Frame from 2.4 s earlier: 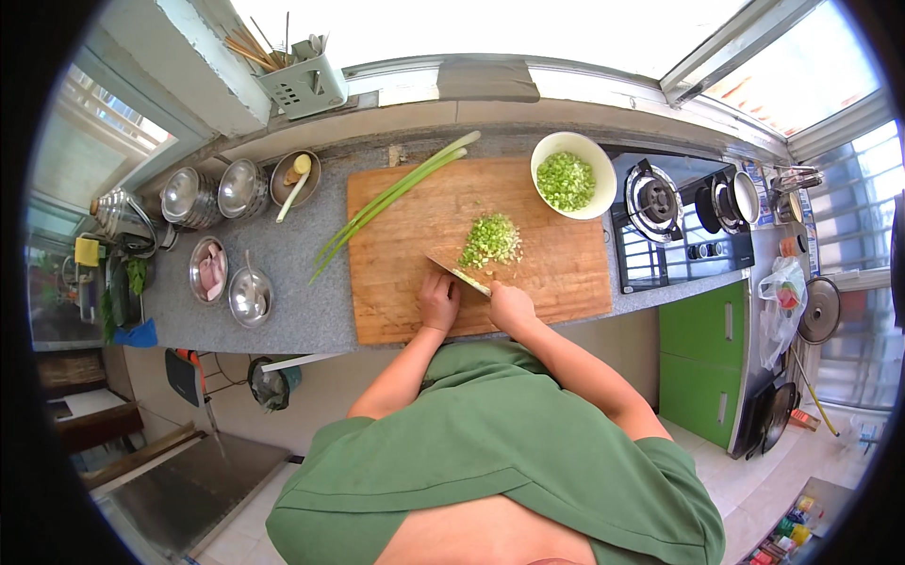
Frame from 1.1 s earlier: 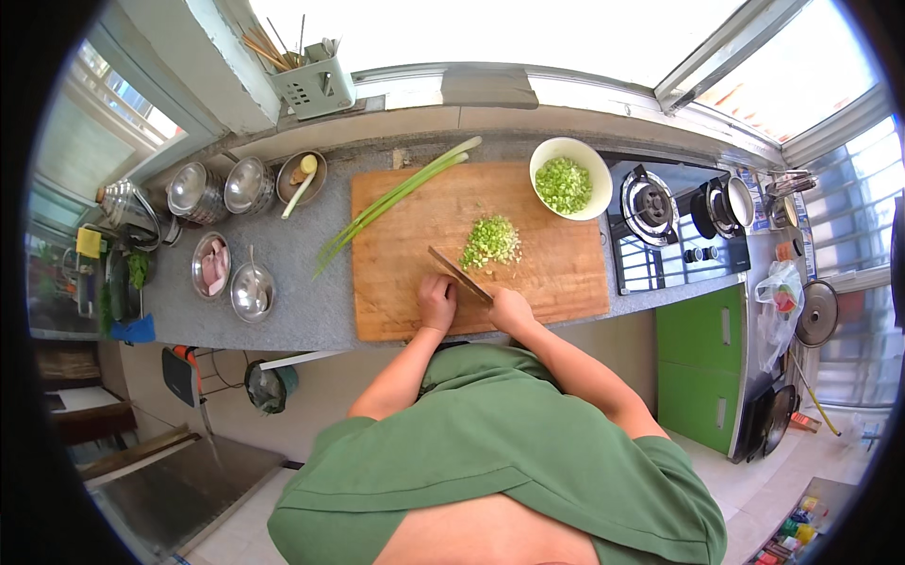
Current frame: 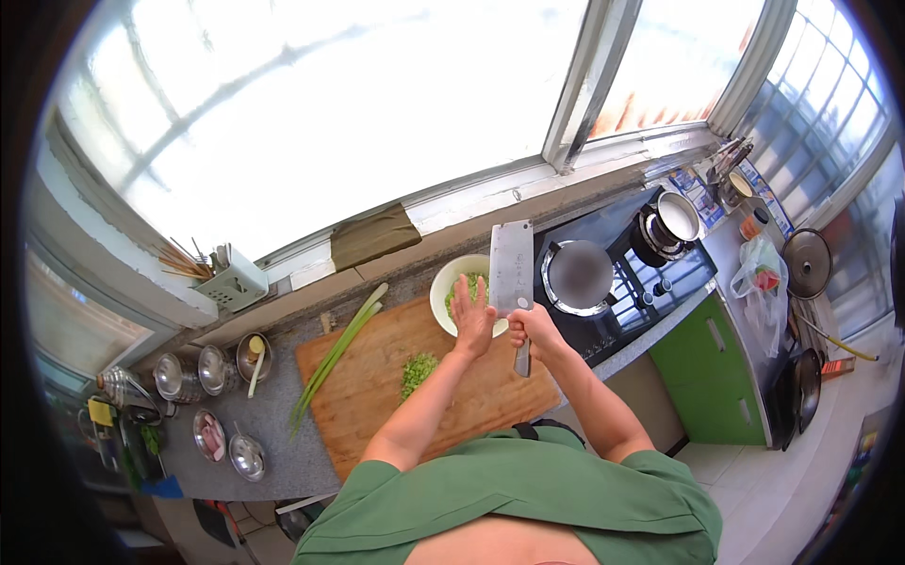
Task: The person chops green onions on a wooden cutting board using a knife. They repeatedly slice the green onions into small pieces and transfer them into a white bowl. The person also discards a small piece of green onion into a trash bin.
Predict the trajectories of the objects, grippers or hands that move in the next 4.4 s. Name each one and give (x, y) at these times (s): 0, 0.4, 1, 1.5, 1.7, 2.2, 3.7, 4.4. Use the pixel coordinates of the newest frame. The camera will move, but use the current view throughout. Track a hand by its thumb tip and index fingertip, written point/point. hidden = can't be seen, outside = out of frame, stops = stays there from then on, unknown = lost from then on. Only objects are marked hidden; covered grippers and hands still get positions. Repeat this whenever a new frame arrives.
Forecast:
steel cleaver: (513, 277) (501, 282) (484, 304) (499, 322) (499, 323) (494, 334) (487, 386) (461, 405)
right hand: (510, 316)/(517, 315) (505, 324)/(512, 316) (529, 313)/(530, 301) (535, 301)/(531, 293) (533, 302)/(532, 294) (521, 306)/(522, 299) (494, 408)/(498, 413) (463, 433)/(471, 437)

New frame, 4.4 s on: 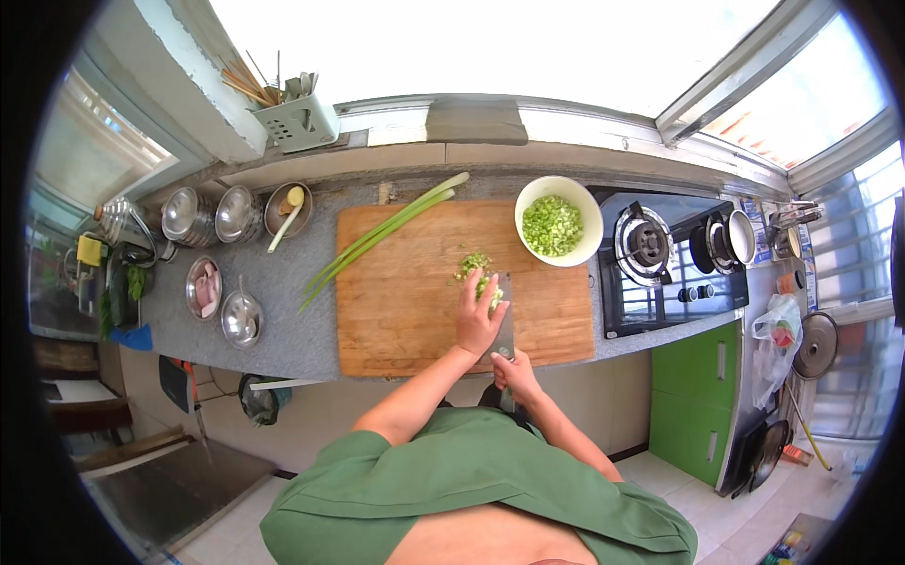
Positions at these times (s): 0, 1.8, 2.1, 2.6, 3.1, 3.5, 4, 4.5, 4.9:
steel cleaver: (501, 325) (492, 252) (471, 271) (498, 277) (528, 321) (508, 307) (469, 298) (578, 262) (611, 250)
pile of chopped green onion: (484, 284) (552, 225) stops
left hand: (507, 303)/(495, 277) (447, 281)/(445, 258) (430, 285)/(423, 259) (447, 283)/(447, 257) (461, 272)/(467, 244) (469, 280)/(480, 259) (475, 274)/(472, 249) (566, 224)/(571, 206) (595, 225)/(591, 201)
right hand: (492, 354)/(498, 361) (519, 287)/(518, 271) (510, 291)/(504, 277) (520, 313)/(519, 299) (522, 349)/(524, 352) (502, 334)/(502, 337) (457, 326)/(461, 332) (570, 296)/(574, 301) (605, 282)/(608, 286)

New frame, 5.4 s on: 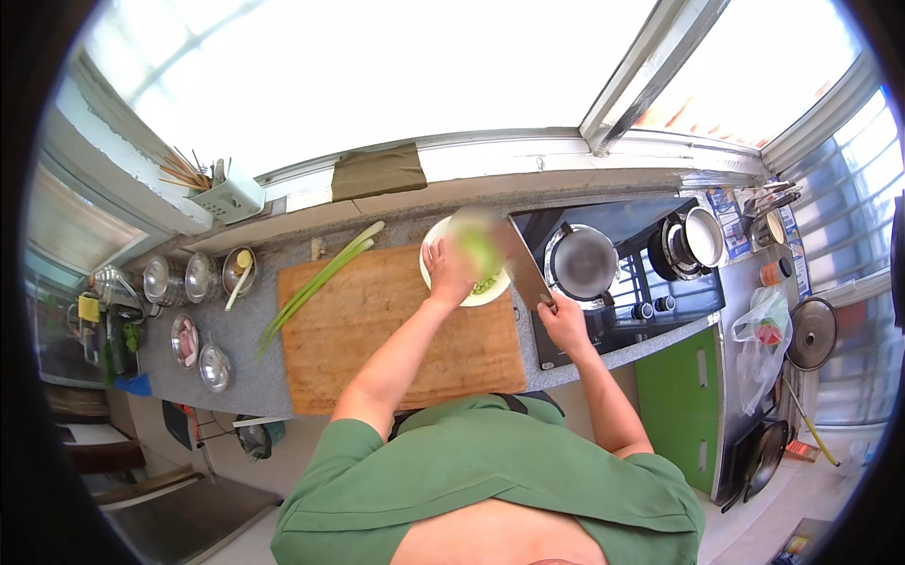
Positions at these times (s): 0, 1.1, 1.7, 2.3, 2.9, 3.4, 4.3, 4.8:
steel cleaver: (526, 268) (501, 290) (461, 339) (465, 340) (440, 345) (436, 352) (420, 340) (449, 338)
bunch of long green onion stalks: (318, 280) (318, 280) (333, 298) (352, 351) (354, 353) (354, 364) stops
small green onion root ends: (376, 232) (376, 232) (380, 235) (424, 331) (422, 335) stops
left hand: (474, 262)/(463, 241) (428, 267)/(429, 258) (345, 295)/(339, 285) (358, 344)/(358, 344) (401, 350)/(403, 338) (416, 350)/(418, 341) (421, 354)/(424, 346) (414, 346)/(413, 341)
right hand: (542, 304)/(544, 305) (542, 317)/(539, 307) (489, 369)/(489, 360) (474, 377)/(479, 362) (454, 381)/(455, 360) (450, 384)/(451, 362) (439, 380)/(439, 360) (456, 376)/(456, 358)

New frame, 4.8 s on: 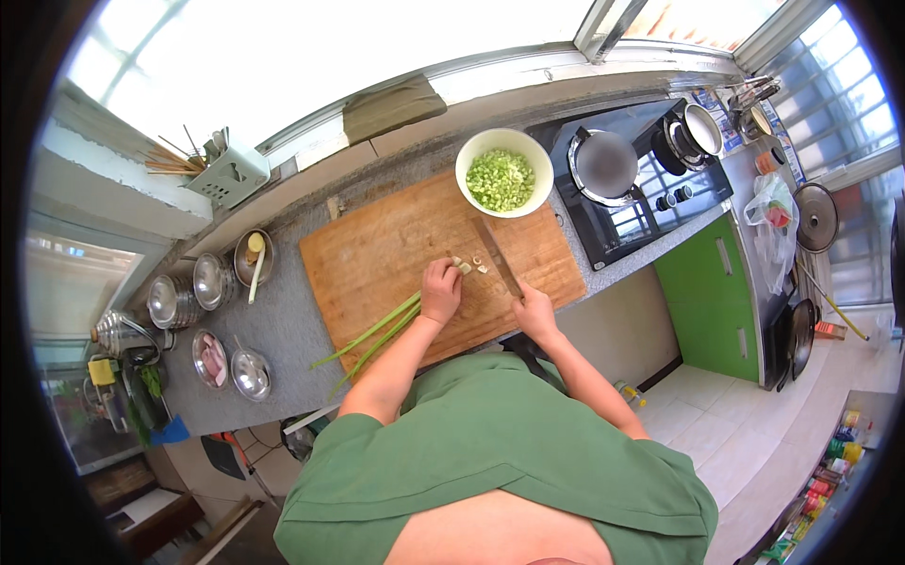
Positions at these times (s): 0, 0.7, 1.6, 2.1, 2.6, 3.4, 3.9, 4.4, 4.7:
steel cleaver: (499, 260) (514, 275) (475, 337) (370, 457) (309, 491) (258, 481) (296, 469) (448, 433) (494, 398)
small green onion root ends: (479, 266) (485, 271) (437, 341) (339, 478) (295, 508) hidden hidden hidden hidden
left hand: (464, 280)/(463, 273) (486, 281)/(484, 272) (443, 340)/(438, 336) (348, 469)/(343, 469) (303, 499)/(299, 501) (276, 488)/(274, 485) (292, 443)/(292, 436) (405, 387)/(405, 377) (412, 343)/(409, 327)
right hand: (516, 297)/(511, 279) (535, 300)/(544, 301) (509, 354)/(515, 353) (403, 459)/(407, 457) (330, 489)/(330, 485) (278, 488)/(279, 487) (320, 489)/(326, 492) (455, 458)/(463, 464) (490, 428)/(497, 435)

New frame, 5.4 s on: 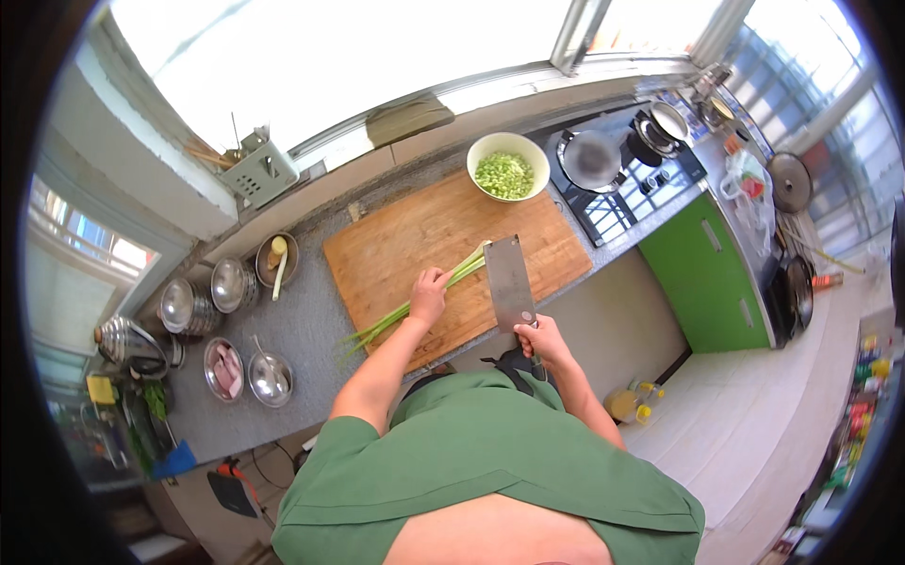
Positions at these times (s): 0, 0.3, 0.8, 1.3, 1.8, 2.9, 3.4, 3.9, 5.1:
steel cleaver: (509, 288) (509, 262) (466, 282) (453, 287) (451, 286) (515, 249) (536, 241) (542, 236) (442, 276)
left hand: (443, 291)/(452, 274) (454, 289)/(452, 274) (419, 306)/(413, 302) (419, 310)/(415, 305) (417, 308)/(415, 304) (417, 308)/(412, 307) (417, 310)/(412, 308) (418, 299)/(410, 294) (402, 305)/(400, 304)
right hand: (516, 326)/(523, 333) (529, 289)/(539, 296) (503, 265)/(487, 269) (489, 264)/(477, 270) (483, 271)/(483, 273) (549, 228)/(547, 231) (571, 225)/(560, 231) (580, 233)/(574, 235) (477, 255)/(464, 263)

